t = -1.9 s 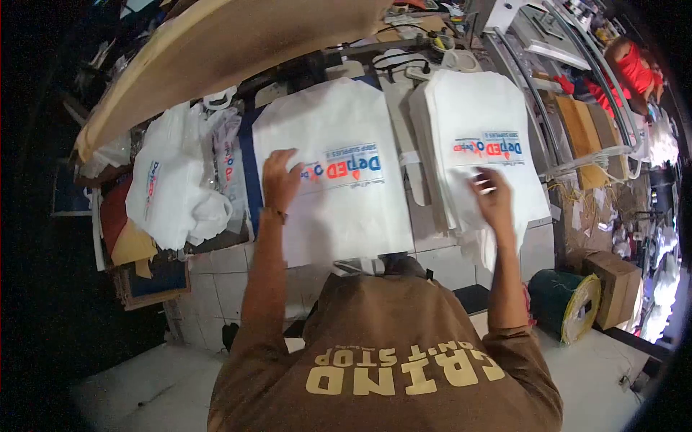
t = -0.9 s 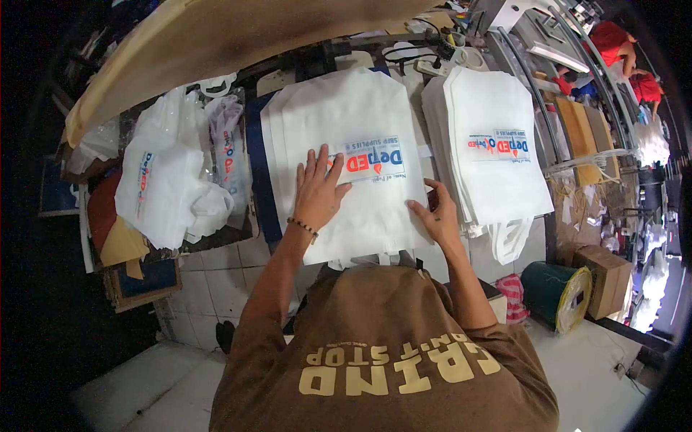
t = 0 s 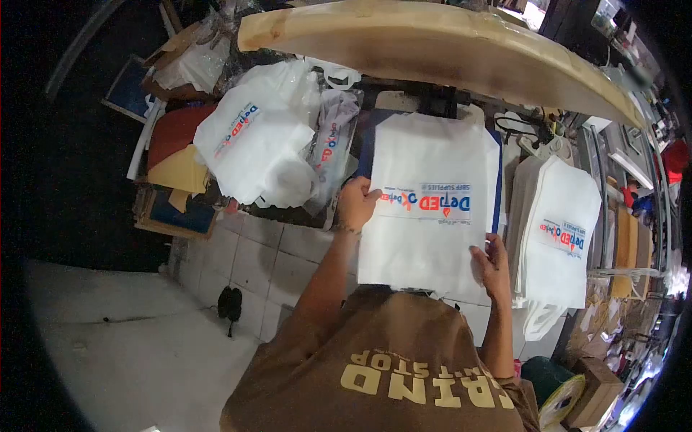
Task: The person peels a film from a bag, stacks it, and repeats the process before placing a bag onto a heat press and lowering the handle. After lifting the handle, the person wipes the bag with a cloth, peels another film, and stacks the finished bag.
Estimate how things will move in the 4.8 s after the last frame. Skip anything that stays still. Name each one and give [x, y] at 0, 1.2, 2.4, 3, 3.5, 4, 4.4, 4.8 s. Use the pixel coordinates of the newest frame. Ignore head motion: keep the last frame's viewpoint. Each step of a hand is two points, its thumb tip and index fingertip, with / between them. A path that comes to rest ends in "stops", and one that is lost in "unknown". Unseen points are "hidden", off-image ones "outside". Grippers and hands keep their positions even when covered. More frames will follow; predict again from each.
stack of white printed tote bags: [427, 203] [427, 195] [269, 246] [239, 135] [241, 138] [226, 113] [257, 136] [257, 136]
white printed tote bag: hidden hidden hidden hidden hidden hidden [236, 130] [222, 119]
left hand: [380, 191]/[367, 185] [365, 177]/[356, 166] [285, 232]/[304, 219] [221, 156]/[209, 160] [231, 172]/[236, 175] [208, 146]/[204, 144] [204, 143]/[199, 142] [200, 103]/[199, 91]
right hand: [475, 248]/[481, 237] [447, 243]/[478, 217] [323, 264]/[291, 237] [279, 127]/[286, 109] [278, 137]/[299, 127] [263, 126]/[285, 108] [454, 195]/[486, 179] [467, 205]/[501, 194]

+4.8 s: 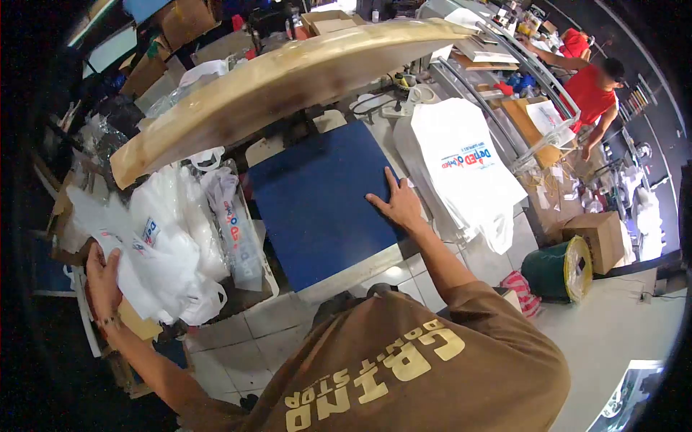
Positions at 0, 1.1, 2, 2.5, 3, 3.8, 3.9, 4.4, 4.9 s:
white printed tote bag: [135, 254] [344, 207] [342, 211] [348, 216] [356, 222] stops
heat press lid with lever handle: [287, 86] [287, 86] [287, 86] hidden hidden [295, 116] [308, 143] [356, 207] hidden
left hand: [111, 249]/[104, 240] [294, 244]/[289, 239] [345, 6]/outside unknown
right hand: [369, 195]/[391, 166] [382, 201]/[385, 186] [393, 234]/[398, 213] unknown

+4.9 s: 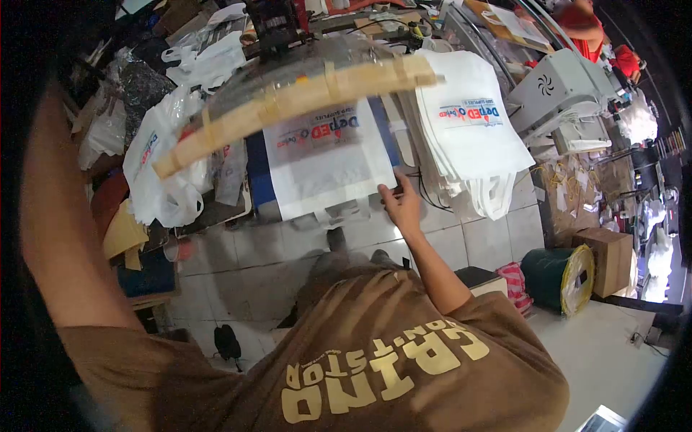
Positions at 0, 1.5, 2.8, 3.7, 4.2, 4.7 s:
right hand: [381, 185]/[394, 173] [283, 234]/[281, 201] [291, 210]/[311, 207] [298, 237]/[320, 215] [319, 229]/[330, 217] [321, 226]/[329, 217]

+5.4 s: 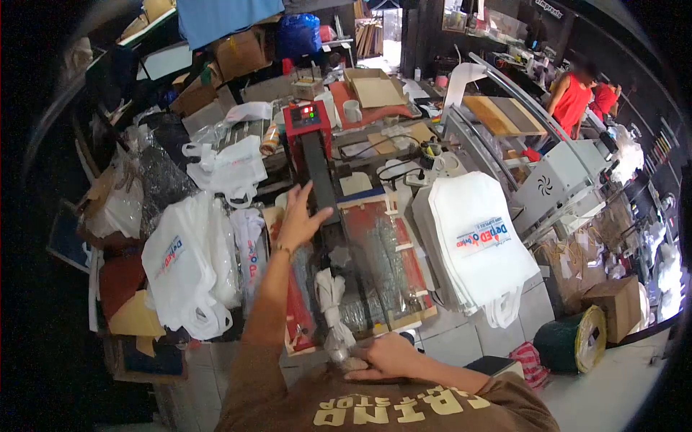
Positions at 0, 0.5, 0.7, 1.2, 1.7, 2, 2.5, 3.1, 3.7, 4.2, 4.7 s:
heat press lid with lever handle: [348, 265] [348, 264] [349, 264] [343, 268] [347, 268] [347, 266] [348, 267] [309, 287] [317, 208] [323, 165] [346, 170]
left hand: [330, 208]/[307, 180] [336, 250]/[324, 246] [338, 250]/[322, 245] [339, 251]/[324, 246] [342, 252]/[325, 247] [340, 253]/[325, 248] [341, 252]/[325, 247] [297, 253]/[300, 244] unknown
right hand: [351, 376]/[362, 352] [350, 376]/[359, 350] [350, 376]/[360, 350] [346, 380]/[357, 351] [348, 376]/[362, 353] [349, 377]/[361, 351] [347, 380]/[360, 353] [347, 413]/[370, 364] unknown

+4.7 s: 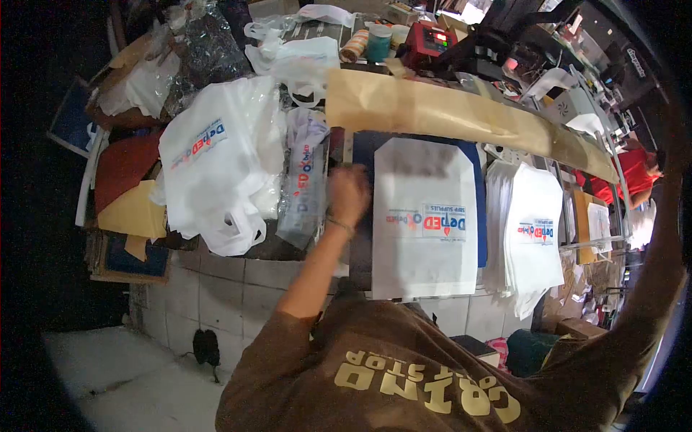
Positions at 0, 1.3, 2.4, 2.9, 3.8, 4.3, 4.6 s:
crumpled white cloth: [306, 127] [305, 95] [410, 242] [422, 270] [393, 302] [268, 296] [340, 274]
left hand: [367, 182]/[359, 165] [301, 100]/[299, 96] [398, 221]/[407, 215] [415, 270]/[418, 250] [389, 300]/[384, 288] [260, 280]/[263, 262] [341, 239]/[325, 228]

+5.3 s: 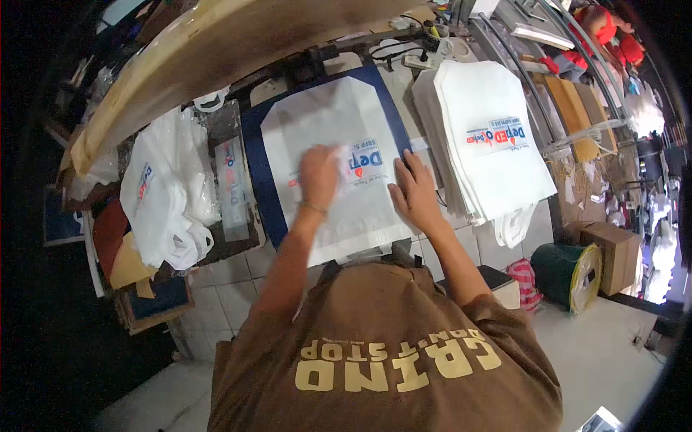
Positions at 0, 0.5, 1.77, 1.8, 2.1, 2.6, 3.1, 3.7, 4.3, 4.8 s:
white printed tote bag: [337, 171] [339, 171] [333, 163] [333, 163] [334, 163] [335, 163] [335, 160] [330, 156] stops
crumpled white cloth: [337, 162] [278, 188] [298, 199] [297, 199] [289, 198] [297, 194] [293, 176] [307, 155] [336, 123] [346, 145]
left hand: [335, 159]/[340, 148] [269, 171]/[257, 176] [283, 193]/[270, 195] [283, 193]/[270, 194] [280, 190]/[266, 190] [280, 182]/[269, 180] [272, 167]/[262, 164] [301, 142]/[296, 130] [341, 122]/[339, 117] [339, 154]/[344, 150]
right hand: [395, 183]/[398, 158] [393, 153]/[407, 134] [390, 160]/[392, 148] [390, 159]/[393, 147] [392, 154]/[391, 148] [393, 145]/[395, 132] [389, 143]/[384, 138] [387, 147]/[382, 137] [378, 164]/[383, 130] [377, 164]/[376, 137]

